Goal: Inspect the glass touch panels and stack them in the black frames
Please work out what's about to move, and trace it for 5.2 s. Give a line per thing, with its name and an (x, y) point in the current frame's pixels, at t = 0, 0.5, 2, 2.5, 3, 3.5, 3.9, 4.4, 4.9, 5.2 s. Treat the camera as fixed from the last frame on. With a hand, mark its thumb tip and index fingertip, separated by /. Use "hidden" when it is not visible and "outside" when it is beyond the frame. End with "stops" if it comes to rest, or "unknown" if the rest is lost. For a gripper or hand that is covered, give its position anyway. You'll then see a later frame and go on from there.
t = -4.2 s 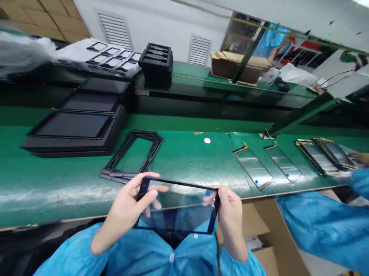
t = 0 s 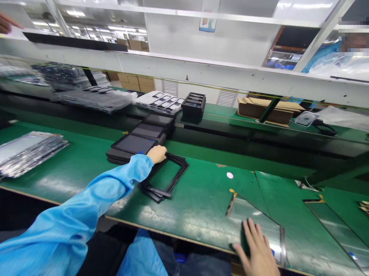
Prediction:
glass touch panel: (257, 228) (240, 244) (206, 225) (207, 234) (211, 237) (202, 228) (204, 226) (205, 226) (201, 235) (200, 237)
black plastic frame: (165, 176) (188, 190) (205, 226) (205, 237) (207, 242) (200, 232) (202, 229) (203, 229) (199, 238) (198, 240)
left hand: (170, 154)/(169, 150) (178, 165)/(180, 155) (193, 197)/(194, 184) (194, 211)/(197, 199) (190, 212)/(193, 202) (189, 210)/(190, 200) (187, 207)/(182, 197) (192, 208)/(197, 192) (204, 226)/(215, 221) (196, 209)/(199, 206)
right hand: (236, 240)/(243, 220) (260, 250)/(257, 242) (217, 226)/(227, 210) (234, 218)/(234, 203) (233, 216)/(228, 216) (234, 221)/(223, 228) (242, 222)/(233, 231) (233, 228)/(228, 223) (217, 231)/(213, 215) (233, 219)/(220, 218)

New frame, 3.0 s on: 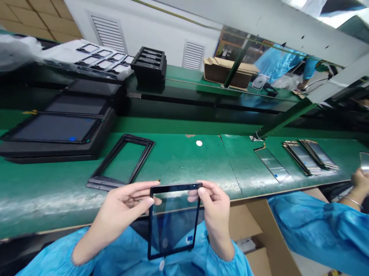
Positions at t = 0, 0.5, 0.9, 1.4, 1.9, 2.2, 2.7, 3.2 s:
glass touch panel: (175, 220) (164, 213) (168, 208) (168, 210) (162, 223) (162, 223) (162, 222) (168, 208)
black plastic frame: (175, 220) (167, 213) (169, 210) (169, 211) (164, 224) (164, 224) (162, 224) (169, 208)
left hand: (154, 196)/(158, 183) (153, 194)/(154, 182) (149, 193)/(144, 182) (157, 190)/(161, 172) (172, 203)/(184, 194) (161, 190)/(167, 184) (155, 195)/(165, 184) (150, 189)/(151, 178)
right hand: (200, 185)/(196, 184) (202, 188)/(193, 195) (209, 186)/(202, 195) (201, 195)/(197, 190) (185, 204)/(182, 189) (200, 186)/(189, 188) (198, 186)/(187, 202) (211, 184)/(201, 180)

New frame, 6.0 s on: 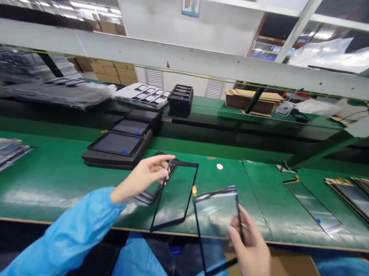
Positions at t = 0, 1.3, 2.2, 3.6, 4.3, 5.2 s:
glass touch panel: hidden (198, 226) (194, 218) (194, 225) (199, 216) (191, 227)
black plastic frame: (175, 195) (189, 209) (195, 222) (190, 234) (191, 225) (187, 236)
left hand: (169, 170)/(173, 158) (177, 197)/(182, 180) (180, 195)/(182, 180) (184, 211)/(186, 197) (177, 203)/(173, 190) (191, 204)/(197, 200)

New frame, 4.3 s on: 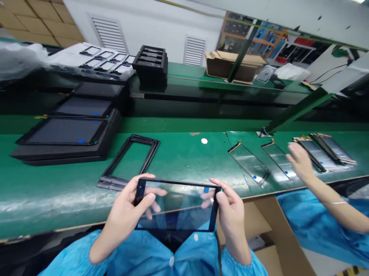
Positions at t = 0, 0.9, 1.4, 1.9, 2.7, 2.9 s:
glass touch panel: (176, 205) (172, 217) (175, 220) (182, 204) (185, 196) (178, 161)
black plastic frame: (176, 205) (172, 217) (175, 220) (182, 204) (185, 196) (178, 161)
left hand: (155, 190)/(150, 176) (172, 187)/(179, 181) (167, 193)/(173, 183) (167, 189)/(169, 179) (160, 179)/(167, 167) (129, 170)/(130, 141)
right hand: (215, 188)/(208, 185) (206, 185)/(195, 182) (207, 183)/(198, 195) (224, 181)/(214, 176) (212, 184)/(213, 177) (205, 168)/(208, 162)

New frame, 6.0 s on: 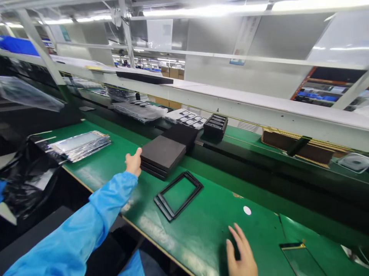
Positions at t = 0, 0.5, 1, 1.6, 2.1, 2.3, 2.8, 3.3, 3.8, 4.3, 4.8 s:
glass touch panel: (306, 264) outside outside (243, 271) (250, 252) (247, 249) (243, 247) (270, 260) (263, 265) (263, 251) (269, 256)
black plastic frame: (179, 195) (182, 193) (223, 203) (232, 257) (228, 266) (228, 272) (227, 273) outside outside (218, 273) outside
right hand: (234, 241)/(233, 230) outside outside outside/(256, 261) outside/(256, 263) outside/(254, 262) outside/(254, 265) (262, 270)/(256, 264) (239, 267)/(238, 248) outside outside

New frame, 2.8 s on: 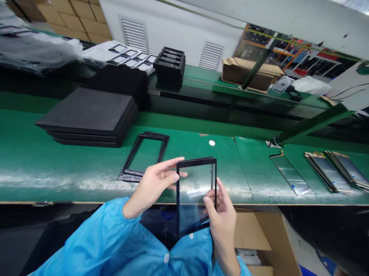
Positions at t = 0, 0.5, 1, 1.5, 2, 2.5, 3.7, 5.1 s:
glass touch panel: (197, 198) (198, 215) (194, 219) (191, 201) (194, 204) (193, 205) (189, 216) (196, 207)
black plastic frame: (195, 197) (192, 215) (189, 219) (185, 203) (186, 205) (190, 206) (184, 218) (191, 208)
left hand: (182, 173)/(182, 158) (181, 190)/(185, 176) (189, 200)/(200, 183) (172, 181)/(167, 173) (173, 184)/(166, 174) (183, 187)/(190, 175) (186, 188)/(190, 185) (178, 184)/(181, 178)
right hand: (207, 196)/(216, 180) (222, 184)/(217, 181) (204, 192)/(203, 177) (229, 188)/(218, 197) (230, 191)/(222, 199) (222, 198)/(218, 192) (222, 188)/(209, 202) (243, 187)/(231, 182)

